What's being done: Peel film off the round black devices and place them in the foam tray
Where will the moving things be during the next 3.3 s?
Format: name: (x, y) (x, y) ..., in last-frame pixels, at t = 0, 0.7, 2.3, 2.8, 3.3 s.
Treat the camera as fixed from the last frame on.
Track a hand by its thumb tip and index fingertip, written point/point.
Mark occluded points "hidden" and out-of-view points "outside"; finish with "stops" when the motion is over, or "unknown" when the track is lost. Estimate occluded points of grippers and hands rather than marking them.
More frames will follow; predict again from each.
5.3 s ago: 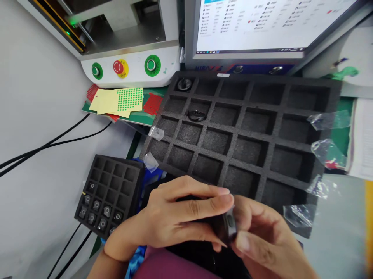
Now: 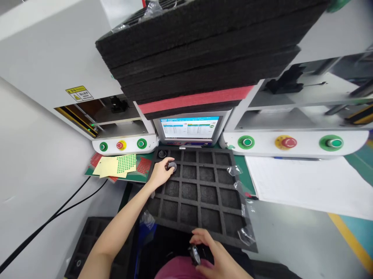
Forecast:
round black smartwatch body: (195, 254) (211, 183) (200, 181) stops
round black smartwatch body: (171, 166) (175, 169) (182, 179) stops
left hand: (175, 167)/(175, 162) (178, 166)/(178, 164) (129, 122)/(126, 116) unknown
right hand: (204, 271)/(190, 234) (207, 187)/(206, 177) unknown

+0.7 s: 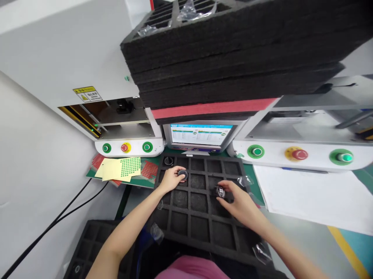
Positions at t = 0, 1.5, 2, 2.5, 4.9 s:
round black smartwatch body: (221, 192) (209, 189) (209, 189) (209, 189) hidden
round black smartwatch body: (182, 175) (190, 186) (190, 186) (190, 186) hidden
round black smartwatch body: hidden hidden hidden (159, 164) (172, 182)
round black smartwatch body: hidden hidden hidden (305, 99) (226, 197)
left hand: (186, 172)/(186, 170) (135, 123)/(131, 117) unknown

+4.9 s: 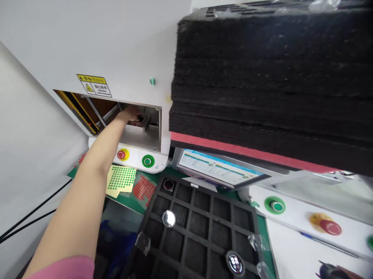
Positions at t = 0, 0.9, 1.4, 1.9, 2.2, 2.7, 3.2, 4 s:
round black smartwatch body: (169, 219) (169, 219) (169, 219) (169, 219) (169, 219) (169, 219) (187, 232) outside

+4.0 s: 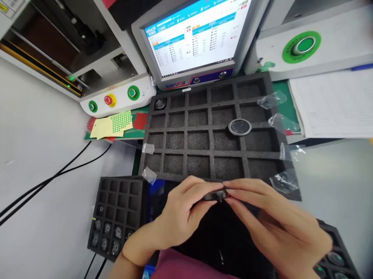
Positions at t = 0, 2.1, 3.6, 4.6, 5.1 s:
round black smartwatch body: (216, 195) (187, 156) (178, 93) (215, 162) (216, 166)
clear protective film piece: (283, 123) (283, 123) (283, 123) (241, 184) (222, 176)
small red sticker: hidden hidden (155, 110) (187, 203) (195, 214)
left hand: (214, 201)/(224, 186) (187, 159)/(188, 152) (183, 89)/(180, 94) (226, 158)/(222, 161) (199, 167)/(224, 158)
right hand: (229, 194)/(225, 196) (217, 198)/(214, 199) (351, 142)/(341, 146) (248, 179)/(257, 190) (224, 176)/(230, 191)

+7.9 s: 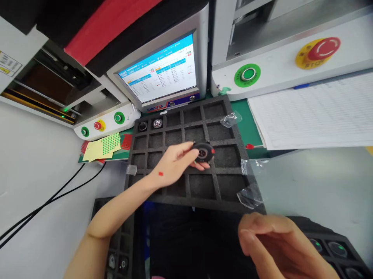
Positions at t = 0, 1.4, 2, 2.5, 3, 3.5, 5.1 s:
round black smartwatch body: (202, 153) (186, 218) (177, 179) (185, 182) (190, 188) (183, 185) hidden
clear protective film piece: (252, 166) (252, 166) (252, 166) (231, 198) (203, 195) (190, 189) hidden
small red sticker: (160, 174) (139, 246) (149, 214) (160, 218) (164, 233) (163, 233) hidden
small red sticker: (213, 151) hidden (273, 153) (254, 183) (224, 183) (232, 178) hidden
left hand: (206, 151)/(211, 159) (186, 227)/(194, 214) (180, 177)/(180, 180) (187, 177)/(190, 183) (175, 192)/(201, 182) (178, 184)/(185, 178) (93, 244)/(91, 246)
right hand: (238, 225)/(243, 228) (198, 221)/(196, 227) (252, 169)/(270, 161) (225, 196)/(249, 185) (203, 197)/(224, 183) (207, 189)/(235, 182) unknown

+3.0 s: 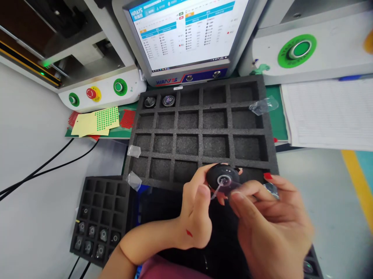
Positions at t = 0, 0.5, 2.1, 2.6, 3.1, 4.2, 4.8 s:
round black smartwatch body: (223, 179) (212, 174) hidden hidden (189, 104) stops
round black smartwatch body: (85, 210) (85, 210) (85, 210) (79, 222) (134, 204) (188, 208) (188, 216)
clear protective film piece: (226, 187) (213, 179) hidden hidden hidden hidden hidden
small red sticker: (189, 232) (189, 233) hidden hidden (109, 249) (143, 234) hidden
small red sticker: (268, 177) (275, 171) hidden hidden (175, 188) (202, 220) (201, 225)
left hand: (206, 183)/(233, 172) (206, 173)/(214, 166) (83, 222)/(81, 224) (84, 211)/(82, 212) (139, 207)/(138, 199) (203, 236)/(194, 181) (202, 249)/(197, 183)
right hand: (233, 191)/(266, 177) (237, 181)/(275, 176) unknown

